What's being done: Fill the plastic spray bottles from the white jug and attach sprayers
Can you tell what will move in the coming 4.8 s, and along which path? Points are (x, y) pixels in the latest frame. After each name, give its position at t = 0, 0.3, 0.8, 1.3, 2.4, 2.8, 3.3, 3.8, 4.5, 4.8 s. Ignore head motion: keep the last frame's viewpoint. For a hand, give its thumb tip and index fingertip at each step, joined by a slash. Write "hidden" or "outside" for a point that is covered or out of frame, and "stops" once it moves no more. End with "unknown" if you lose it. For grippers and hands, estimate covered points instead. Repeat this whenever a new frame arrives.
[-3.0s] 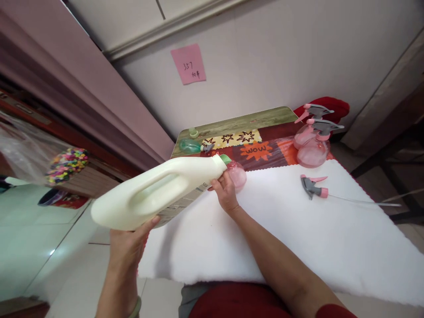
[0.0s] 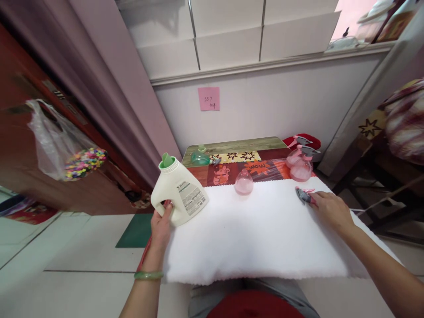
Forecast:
pink plastic spray bottle: (244, 183) (244, 183) (244, 183) (244, 180) (238, 196) (237, 197) (240, 197) (239, 196) (241, 185) (245, 187)
grey and pink sprayer head with tube: (305, 196) (305, 196) (316, 178) (357, 159) (272, 135) (258, 154) (253, 168) (257, 169) (263, 162) (262, 162)
left hand: (173, 203)/(169, 201) (176, 203)/(167, 200) (250, 199)/(232, 184) (254, 189)/(235, 176) (228, 194)/(237, 190) (226, 191)/(239, 189) (227, 192)/(241, 189) (232, 198)/(238, 189) (231, 180)/(244, 179) (227, 179)/(252, 189)
right hand: (312, 202)/(308, 199) (313, 201)/(310, 199) (316, 188)/(315, 182) (344, 173)/(341, 166) (266, 142)/(266, 142) (254, 161)/(253, 159) (252, 176)/(248, 171) (254, 178)/(250, 174) (257, 170)/(256, 167) (255, 169)/(253, 166)

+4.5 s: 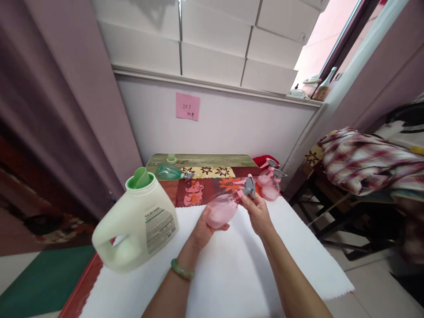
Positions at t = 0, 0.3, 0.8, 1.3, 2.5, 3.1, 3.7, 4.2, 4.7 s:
pink plastic spray bottle: (221, 211) (224, 212) (224, 214) (225, 212) (225, 209) (225, 210) (221, 204) stops
grey and pink sprayer head with tube: (248, 186) (248, 187) (246, 186) (246, 184) (248, 185) (244, 182) (236, 180) stops
left hand: (210, 206)/(224, 203) (205, 203)/(232, 215) (207, 203)/(234, 221) (210, 204)/(231, 211) (210, 205)/(227, 207) (213, 209)/(229, 211) (224, 214)/(215, 200) (211, 203)/(205, 196) (218, 206)/(216, 199)
right hand: (243, 196)/(240, 191) (241, 195)/(238, 190) (241, 191)/(234, 194) (240, 189)/(231, 191) (246, 189)/(235, 189) (245, 187)/(234, 188) (236, 183)/(229, 185) (237, 184)/(231, 185) (240, 184)/(232, 185)

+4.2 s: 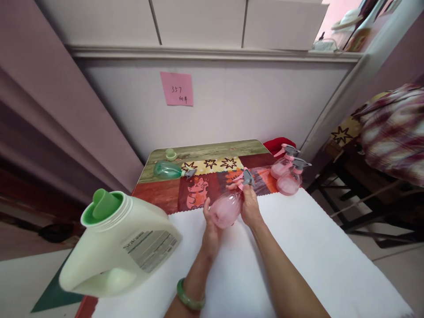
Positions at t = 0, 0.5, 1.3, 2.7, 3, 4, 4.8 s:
pink plastic spray bottle: (226, 209) (227, 209) (223, 211) (224, 211) (224, 209) (228, 228) (230, 303)
grey and pink sprayer head with tube: (246, 178) (247, 178) (248, 185) (246, 182) (248, 180) (241, 198) (242, 239)
left hand: (213, 212)/(208, 199) (223, 216)/(220, 204) (203, 205)/(214, 198) (214, 210)/(223, 208) (231, 222)/(208, 203) (211, 217)/(228, 213) (211, 264)/(225, 251)
right hand: (246, 185)/(237, 186) (249, 185)/(239, 185) (241, 195)/(234, 192) (245, 189)/(235, 189) (246, 188)/(237, 188) (239, 209)/(232, 204) (227, 281)/(223, 281)

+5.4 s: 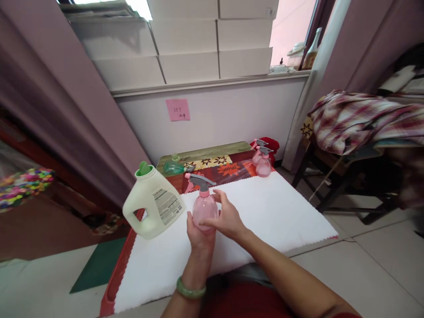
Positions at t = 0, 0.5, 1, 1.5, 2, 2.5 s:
pink plastic spray bottle: (205, 212) (260, 182) (274, 177) stops
grey and pink sprayer head with tube: (199, 183) (266, 164) (278, 162) stops
left hand: (191, 210)/(203, 201) (222, 212)/(217, 210) (210, 220)/(203, 210) stops
right hand: (201, 220)/(212, 192) (251, 187)/(264, 176) (268, 183)/(284, 170) (268, 184)/(282, 175) (268, 184)/(283, 176) (273, 180)/(286, 173)

